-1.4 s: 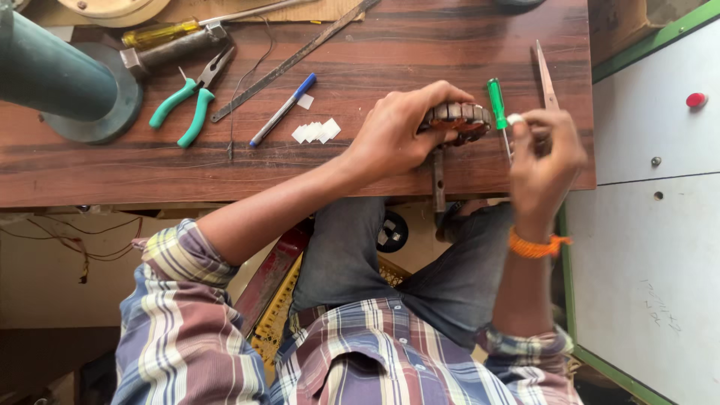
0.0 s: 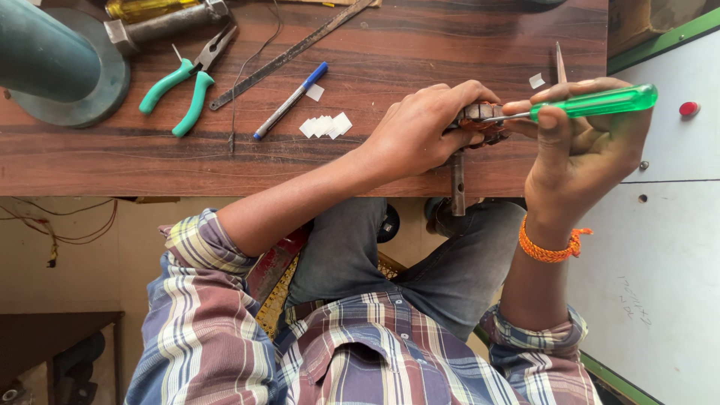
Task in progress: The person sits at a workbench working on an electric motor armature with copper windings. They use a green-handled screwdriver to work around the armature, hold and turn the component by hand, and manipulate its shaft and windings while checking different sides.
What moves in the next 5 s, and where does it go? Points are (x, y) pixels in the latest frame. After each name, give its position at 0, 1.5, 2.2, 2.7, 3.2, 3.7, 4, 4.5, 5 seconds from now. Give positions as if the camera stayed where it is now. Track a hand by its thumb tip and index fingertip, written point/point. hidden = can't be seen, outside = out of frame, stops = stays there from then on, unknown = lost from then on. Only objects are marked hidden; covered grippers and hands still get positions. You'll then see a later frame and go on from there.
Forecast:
motor armature with copper windings: (475, 120) (463, 160) (462, 165) (469, 170) (462, 163) (456, 142) (456, 129) (451, 120) (463, 117)
green-handled screwdriver: (568, 108) (566, 177) (546, 182) (551, 206) (571, 154) (640, 131) (517, 165) (494, 151) (494, 151)
small white insulation paper piece: (537, 81) (537, 81) (537, 81) (537, 81) (537, 81) (537, 81) (537, 81) (530, 79) (519, 92)
left hand: (478, 135)/(493, 97) (464, 177)/(470, 93) (471, 184)/(481, 104) (472, 185)/(487, 114) (455, 179)/(479, 114) (448, 162)/(459, 128) (446, 143)/(456, 109) (443, 133)/(453, 95) (454, 132)/(466, 93)
right hand: (549, 107)/(583, 93) (551, 183)/(587, 152) (534, 184)/(570, 155) (529, 202)/(575, 182) (544, 146)/(569, 136) (632, 113)/(629, 104) (489, 157)/(505, 142) (522, 68)/(515, 56) (552, 91)/(559, 89)

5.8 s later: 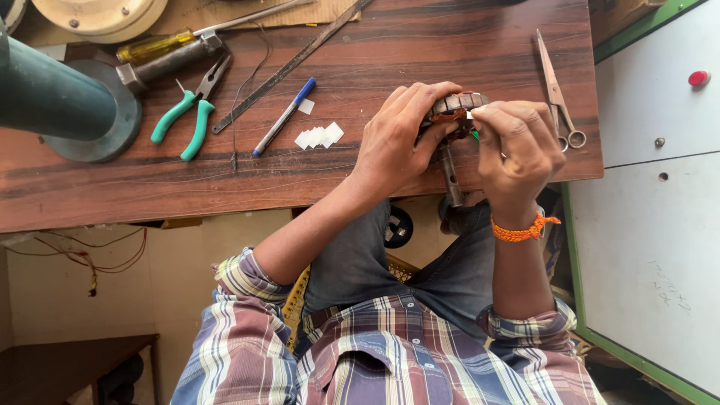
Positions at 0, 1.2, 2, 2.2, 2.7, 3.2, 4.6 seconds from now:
motor armature with copper windings: (454, 110) (466, 122) (470, 126) (468, 125) (460, 122) (457, 126) (470, 117)
left hand: (450, 126)/(455, 85) (460, 143)/(470, 97) (465, 143)/(472, 106) (460, 141)/(467, 106) (467, 151)/(461, 105) (453, 140)/(456, 109) (476, 132)/(480, 98)
right hand: (476, 111)/(481, 106) (486, 128)/(505, 128) (489, 131)/(509, 133) (484, 131)/(500, 134) (478, 129)/(490, 130) (471, 134)/(481, 135) (493, 126)/(484, 119)

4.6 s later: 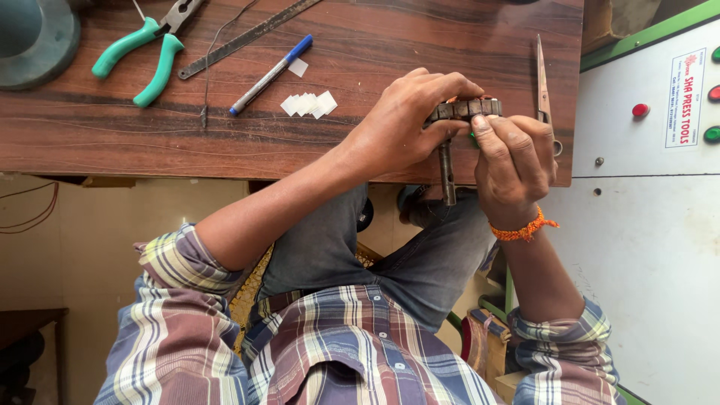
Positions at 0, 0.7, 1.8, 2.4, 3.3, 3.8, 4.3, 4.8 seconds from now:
motor armature with copper windings: (461, 110) (441, 154) (431, 117) (409, 114) (425, 127) (425, 126) (426, 130) (420, 119)
small white insulation paper piece: hidden (447, 170) (433, 148) hidden hidden hidden hidden hidden
left hand: (464, 127)/(474, 92) (443, 196)/(457, 138) (433, 153)/(419, 120) (405, 145)/(397, 112) (427, 162)/(430, 121) (428, 165)/(432, 121) (446, 163)/(442, 128) (434, 150)/(428, 118)
right hand: (481, 123)/(476, 114) (445, 170)/(467, 132) (444, 145)/(452, 114) (414, 144)/(429, 113) (451, 155)/(460, 139) (451, 158)/(461, 141) (465, 156)/(469, 130) (446, 158)/(456, 115)

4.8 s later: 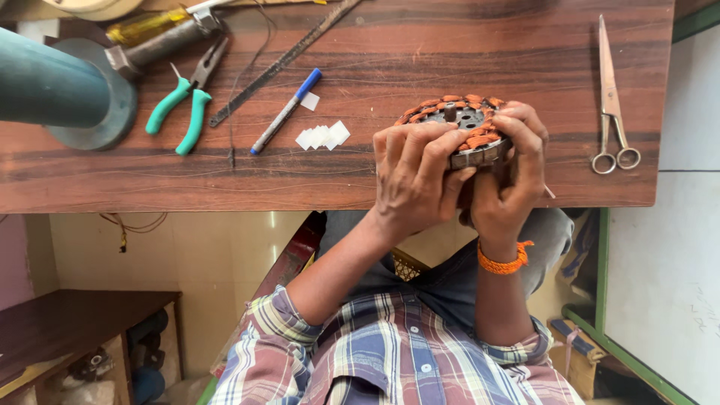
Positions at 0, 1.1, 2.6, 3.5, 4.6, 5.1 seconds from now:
motor armature with copper windings: (454, 129) (462, 99) (482, 113) (501, 123) (503, 112) (498, 115)
green-handled screwdriver: hidden (513, 143) (594, 163) (520, 182) (654, 154) (591, 135)
left hand: (471, 164)/(460, 131) (440, 119)/(437, 87) (473, 146)/(483, 102) (498, 169)/(518, 125) (501, 146)/(524, 95) (498, 146)/(522, 99)
right hand: (492, 168)/(498, 122) (499, 134)/(515, 103) (590, 176)/(650, 129) (543, 138)/(562, 152) (608, 148)/(663, 120) (555, 126)/(585, 109)

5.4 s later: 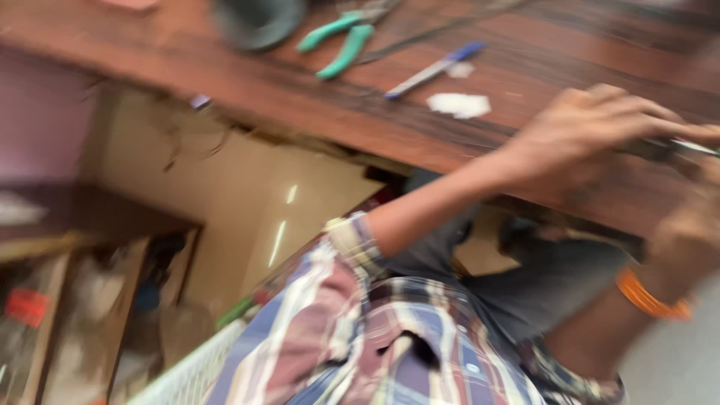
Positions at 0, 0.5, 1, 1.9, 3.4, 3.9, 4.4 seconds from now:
motor armature with copper windings: (652, 141) (649, 144) (613, 137) stops
green-handled screwdriver: (703, 150) (701, 145) outside (668, 221) (690, 212) (689, 214) (697, 208)
left hand: (625, 162)/(681, 127) (636, 168)/(690, 131) (599, 164)/(649, 125) (607, 166)/(649, 126) (614, 165)/(648, 125) (611, 167)/(644, 126) (604, 162)/(642, 125)
right hand: (686, 168)/(718, 164) (689, 161)/(714, 162) (706, 150)/outside (637, 197)/(661, 188) (676, 211)/(671, 180) (682, 217)/(675, 179) (668, 204)/(669, 181)

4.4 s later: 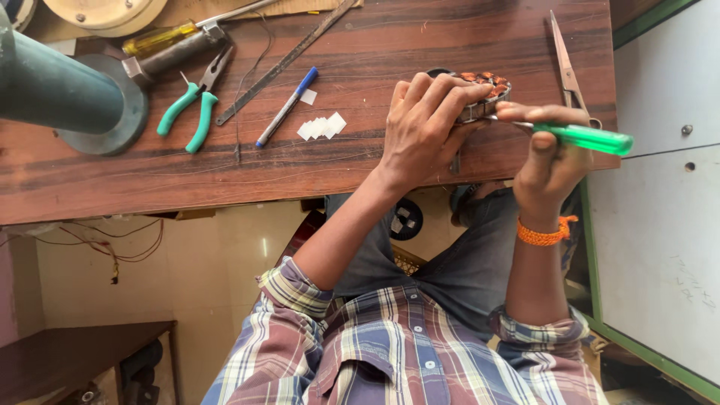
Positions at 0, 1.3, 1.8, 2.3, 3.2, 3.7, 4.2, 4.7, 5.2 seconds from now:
motor armature with copper windings: (472, 96) (467, 97) (460, 97) (458, 96) (466, 96) (462, 95) (463, 96) (466, 97) (457, 98)
green-handled screwdriver: (559, 132) (564, 149) (552, 150) (535, 146) (513, 167) (522, 157) (553, 129) (549, 112) (533, 84)
left hand: (478, 121)/(487, 81) (460, 121)/(464, 83) (452, 126)/(456, 88) (455, 132)/(463, 82) (460, 126)/(468, 85) (459, 126)/(466, 83) (461, 128)/(469, 84) stops
right hand: (534, 139)/(532, 117) (556, 157)/(553, 123) (540, 159)/(538, 126) (510, 150)/(517, 118) (491, 157)/(500, 135) (496, 151)/(503, 126) (530, 132)/(534, 103) (525, 111)/(526, 85) (498, 85)/(512, 49)

